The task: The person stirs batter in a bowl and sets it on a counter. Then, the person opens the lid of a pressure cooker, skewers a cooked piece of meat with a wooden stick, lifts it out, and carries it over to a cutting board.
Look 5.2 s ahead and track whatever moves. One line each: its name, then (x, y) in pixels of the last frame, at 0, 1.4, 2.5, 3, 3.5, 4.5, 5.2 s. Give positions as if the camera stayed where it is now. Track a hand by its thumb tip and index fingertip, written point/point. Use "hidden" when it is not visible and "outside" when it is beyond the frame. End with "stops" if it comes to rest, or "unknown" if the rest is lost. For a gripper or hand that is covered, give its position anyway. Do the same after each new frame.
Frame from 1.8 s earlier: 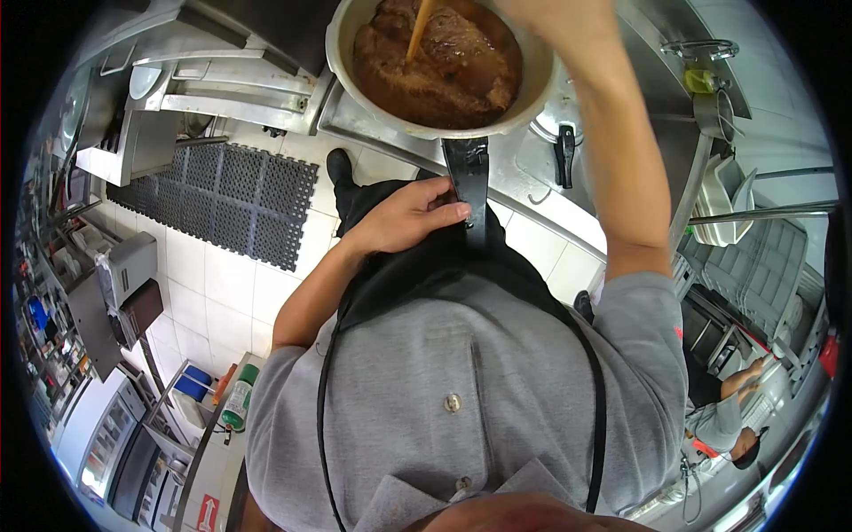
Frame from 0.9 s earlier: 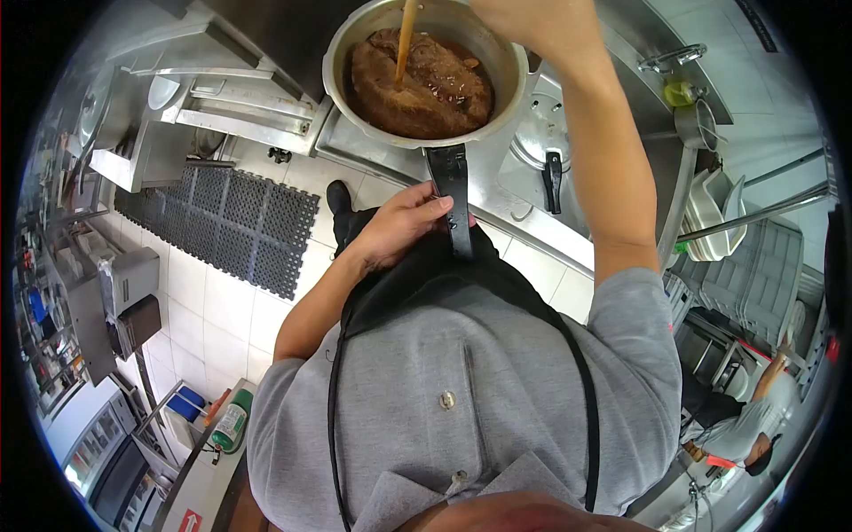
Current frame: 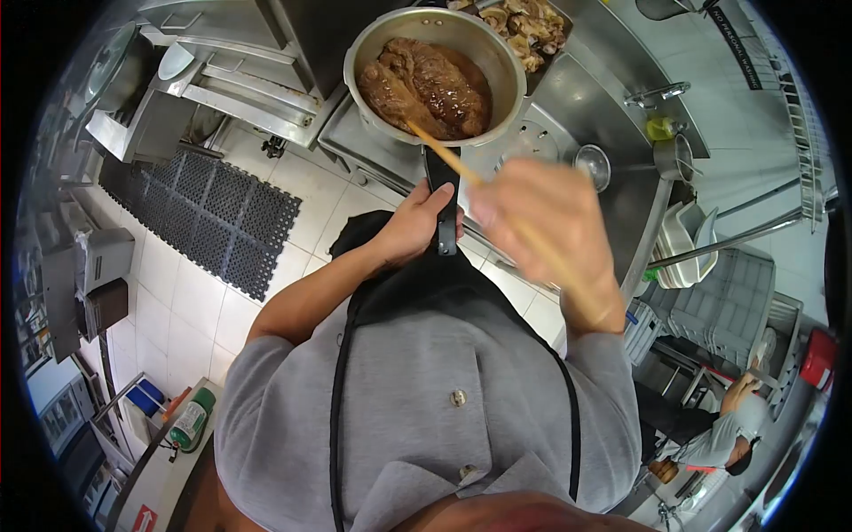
long wooden skewer: (503, 210) (497, 246) (488, 111) (548, 92) (603, 80) (573, 70) (590, 64)
metal pressure cooker pot with black handle: (434, 80) (411, 93) (439, 133) (426, 107) (448, 87) (437, 84) (437, 85)
left hand: (450, 187)/(457, 189) (426, 187)/(427, 200) (418, 191)/(423, 200) (414, 191)/(416, 198) (418, 179)/(417, 185) stops
right hand: (479, 213)/(493, 206) (552, 278)/(549, 278) (576, 102)/(561, 77) (595, 50)/(540, 27) (638, 79)/(637, 72) (590, 71)/(579, 62) (628, 63)/(625, 58)

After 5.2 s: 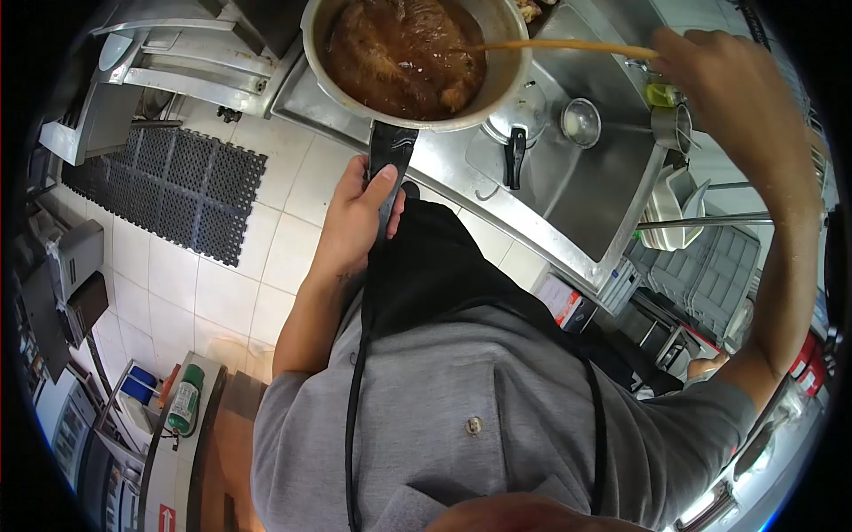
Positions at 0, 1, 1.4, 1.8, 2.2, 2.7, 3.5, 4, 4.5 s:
long wooden skewer: (632, 51) (614, 51) (616, 55) (606, 66) (639, 127) (696, 113) (589, 49) (537, 16) (572, 55)
right hand: (684, 66)/(680, 58) (569, 67)/(576, 66) (566, 61)/(563, 55) (608, 73)/(604, 64) (607, 139)/(609, 127) (694, 130)/(695, 124) (631, 62)/(639, 63) (575, 23)/(580, 18) (560, 64)/(564, 60)

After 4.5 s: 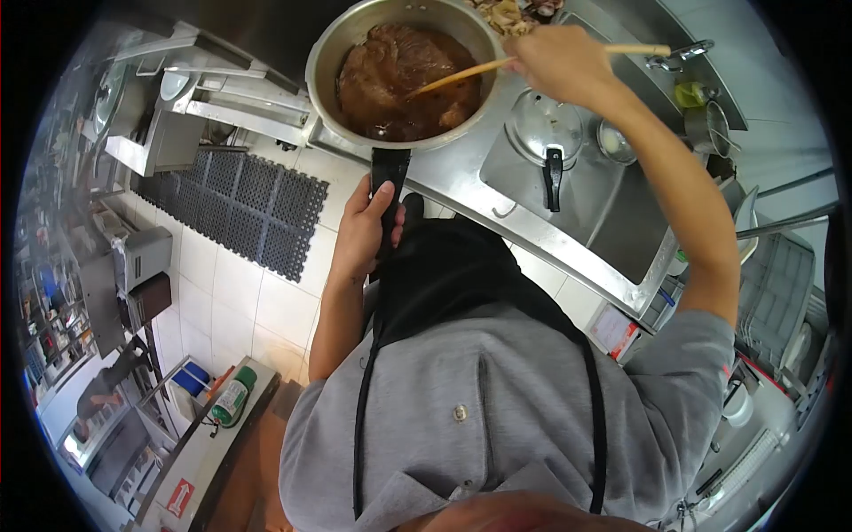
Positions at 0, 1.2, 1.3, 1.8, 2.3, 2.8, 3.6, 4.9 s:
long wooden skewer: (532, 56) (554, 126) (555, 127) (532, 142) (533, 140) (530, 124) stops
long piece of cooked meat: (377, 82) (398, 35) (400, 29) (387, 51) (390, 31) (397, 23) (399, 21) (409, 20)
left hand: (390, 182)/(396, 187) (338, 220)/(341, 207) (338, 225)/(340, 210) (339, 253)/(344, 238) (321, 266)/(326, 250) (374, 280)/(377, 286) (382, 296)/(380, 304) (390, 295)/(387, 305)
right hand: (521, 68)/(529, 63) (560, 138)/(565, 139) (562, 141)/(567, 142) (541, 158)/(544, 157) (541, 157)/(540, 156) (546, 155)/(544, 154) (541, 155)/(538, 156) (548, 154)/(546, 152)

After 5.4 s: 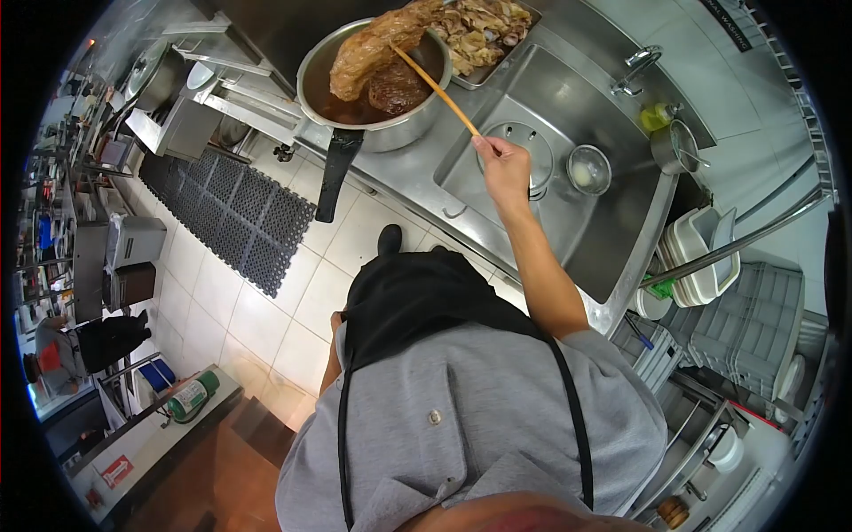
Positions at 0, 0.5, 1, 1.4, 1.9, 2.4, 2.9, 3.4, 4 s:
long wooden skewer: (461, 114) (455, 103) (435, 106) (224, 158) (127, 231) (84, 264) (69, 295) (68, 318) (60, 320)
long piece of cooked meat: (378, 43) (381, 38) (326, 6) (158, 116) (100, 219) (67, 266) (57, 294) (58, 317) (52, 315)
left hand: (348, 310)/(344, 322) (349, 311)/(346, 325) (325, 339)/(331, 350) (273, 388)/(281, 392) (218, 403)/(224, 405) (215, 391)/(223, 393) (127, 383)/(132, 384) (107, 382)/(110, 382) (70, 364)/(72, 363)
right hand: (476, 139)/(477, 143) (478, 137)/(479, 141) (440, 138)/(445, 131) (257, 204)/(261, 204) (141, 246)/(145, 246) (91, 270)/(94, 272) (74, 301)/(76, 300) (71, 323)/(73, 322) (64, 327)/(65, 326)

